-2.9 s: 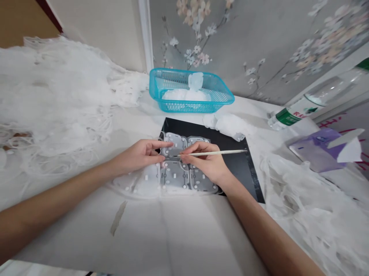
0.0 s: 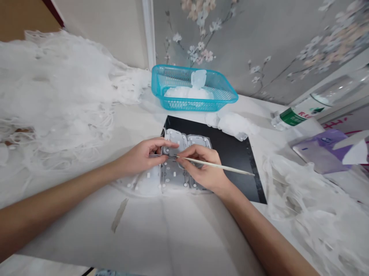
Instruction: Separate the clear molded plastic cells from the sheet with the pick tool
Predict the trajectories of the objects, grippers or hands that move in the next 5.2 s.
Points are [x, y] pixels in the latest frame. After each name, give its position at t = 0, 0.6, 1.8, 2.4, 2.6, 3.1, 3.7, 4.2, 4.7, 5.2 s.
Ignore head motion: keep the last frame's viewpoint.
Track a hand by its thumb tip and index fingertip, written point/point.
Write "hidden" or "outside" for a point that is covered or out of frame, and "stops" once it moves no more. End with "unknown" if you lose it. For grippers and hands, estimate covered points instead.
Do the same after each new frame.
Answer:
cream pick tool: [216, 166] [208, 177] [209, 178] [215, 171] [211, 176] [208, 184] [212, 181] [208, 178] [215, 175] [222, 168]
right hand: [180, 161]/[181, 160] [180, 162]/[177, 165] [182, 162]/[178, 166] [182, 162]/[180, 163] [181, 162]/[178, 164] [180, 163]/[175, 166] [182, 164]/[177, 166] [182, 161]/[177, 162] [186, 159]/[182, 162] [190, 158]/[188, 161]

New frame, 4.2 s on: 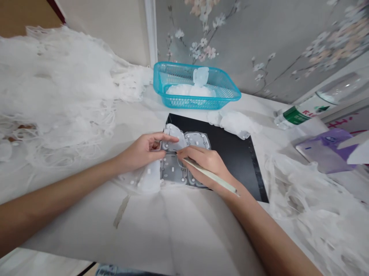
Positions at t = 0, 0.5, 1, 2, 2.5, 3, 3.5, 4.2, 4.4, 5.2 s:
cream pick tool: [210, 176] [217, 173] [224, 166] [195, 178] [192, 171] [194, 167] [188, 177] [191, 172] [208, 157] [194, 177]
clear molded plastic sheet: [166, 167] [167, 167] [167, 167] [166, 172] stops
clear plastic cell: [174, 137] [174, 137] [174, 137] [173, 145] [173, 145] [176, 144] [169, 147] [169, 148] [192, 140] [173, 147]
left hand: [167, 155]/[178, 142] [168, 154]/[178, 141] [168, 152]/[177, 141] [173, 156]/[179, 134] [175, 159]/[181, 139] [172, 155]/[175, 144] [170, 158]/[178, 145] [174, 162]/[179, 139] [174, 166]/[185, 142] [172, 142]/[167, 161]
right hand: [184, 159]/[179, 160] [188, 157]/[183, 159] [192, 155]/[190, 158] [179, 156]/[177, 154] [182, 152]/[181, 154] [188, 146]/[186, 146] [178, 161]/[170, 148] [182, 156]/[171, 148] [203, 137]/[197, 136] [185, 157]/[182, 155]

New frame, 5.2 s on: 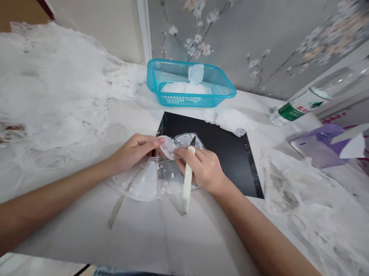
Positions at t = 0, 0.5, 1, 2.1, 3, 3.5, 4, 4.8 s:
cream pick tool: [189, 176] [186, 174] [206, 167] [194, 168] [247, 148] [227, 143] [237, 171] [217, 165]
clear molded plastic sheet: [160, 173] [160, 175] [161, 177] [156, 176] [169, 162] [164, 167] stops
clear plastic cell: [167, 146] [169, 148] [190, 144] [180, 144] [224, 129] [231, 119] stops
clear plastic cell: [188, 142] [188, 142] hidden hidden [194, 143] [189, 161] [191, 162] [178, 149]
left hand: [166, 141]/[162, 160] [167, 152]/[167, 158] [167, 150]/[165, 171] [169, 156]/[165, 158] [154, 151]/[143, 157] [151, 140]/[144, 148] [149, 129]/[147, 134] [166, 144]/[161, 157]
right hand: [180, 156]/[176, 154] [174, 158]/[171, 147] [204, 135]/[196, 135] [184, 145]/[183, 145] [239, 124]/[233, 134] [225, 125]/[229, 125] [190, 144]/[187, 156] [186, 144]/[195, 142]

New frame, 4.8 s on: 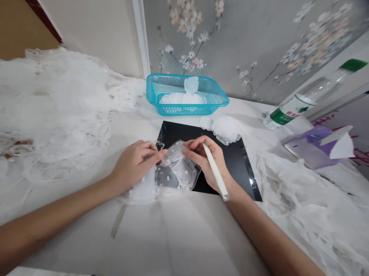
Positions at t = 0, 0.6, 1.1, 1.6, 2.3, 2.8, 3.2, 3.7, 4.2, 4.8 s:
cream pick tool: [214, 170] [205, 178] [195, 168] [192, 179] [225, 175] [210, 179] [207, 186] [197, 191] [206, 194] [203, 192]
clear molded plastic sheet: [164, 175] [164, 181] [162, 181] [160, 183] [159, 177] [155, 179] [154, 179] [155, 182] stops
clear plastic cell: [178, 156] [178, 148] [174, 152] [174, 150] [171, 144] [171, 146] [172, 147] [173, 149] stops
left hand: [167, 152]/[162, 164] [175, 158]/[168, 128] [173, 154]/[173, 139] [177, 167]/[180, 156] [171, 162]/[176, 145] [165, 163]/[175, 148] [164, 164]/[175, 149] [167, 169]/[177, 154] [162, 167]/[176, 152] [164, 171]/[177, 156]
right hand: [185, 152]/[194, 149] [187, 150]/[193, 152] [183, 152]/[198, 152] [184, 153]/[197, 158] [199, 148]/[201, 150] [177, 165]/[175, 166] [177, 170]/[173, 171] [174, 173]/[170, 174] [177, 178]/[173, 177] [177, 177]/[174, 178]

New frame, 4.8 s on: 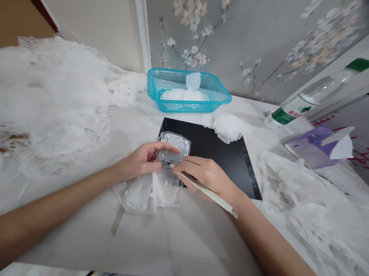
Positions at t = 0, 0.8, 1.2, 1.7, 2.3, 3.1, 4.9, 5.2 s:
cream pick tool: [204, 190] [219, 200] [231, 179] [216, 203] [215, 203] [210, 199] [239, 158] [296, 148]
clear molded plastic sheet: [155, 182] [155, 183] [153, 183] [155, 183] [155, 183] [155, 186] [158, 199] [143, 200]
clear plastic cell: [174, 147] [176, 150] [176, 149] [177, 149] [177, 150] [177, 150] [225, 147] [279, 147]
left hand: [164, 169]/[178, 154] [166, 169]/[179, 156] [167, 168]/[178, 154] [169, 167]/[180, 153] [168, 167]/[180, 154] [171, 170]/[180, 156] [171, 179]/[178, 162] [160, 175]/[156, 188]
right hand: [177, 175]/[175, 176] [186, 178]/[184, 185] [202, 165]/[201, 170] [184, 177]/[181, 178] [185, 178]/[182, 179] [186, 176]/[188, 181] [238, 139]/[233, 141] [300, 136]/[288, 135]

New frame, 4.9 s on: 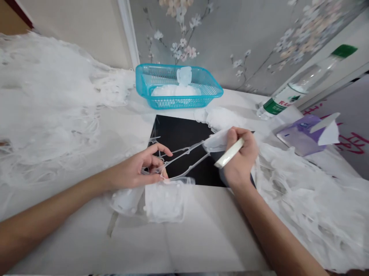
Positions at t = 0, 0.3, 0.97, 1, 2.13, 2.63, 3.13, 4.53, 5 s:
cream pick tool: [232, 151] [287, 137] [193, 183] [196, 180] [229, 136] [225, 135] [227, 141] [204, 182] [196, 181]
clear molded plastic sheet: [153, 198] [138, 200] [147, 182] [148, 183] [175, 143] [174, 141] [185, 147] [196, 146] [196, 146]
clear plastic cell: [218, 141] [271, 137] [227, 114] stops
left hand: [166, 176]/[172, 160] [154, 174]/[150, 186] [162, 154]/[164, 154] [162, 153]/[163, 151] unknown
right hand: [230, 132]/[226, 134] [290, 125]/[279, 125] [173, 167]/[174, 164] [174, 165]/[175, 166] [233, 125]/[232, 120] [230, 126]/[228, 121] [228, 132]/[226, 128] [172, 173]/[167, 170] [169, 175]/[165, 172]

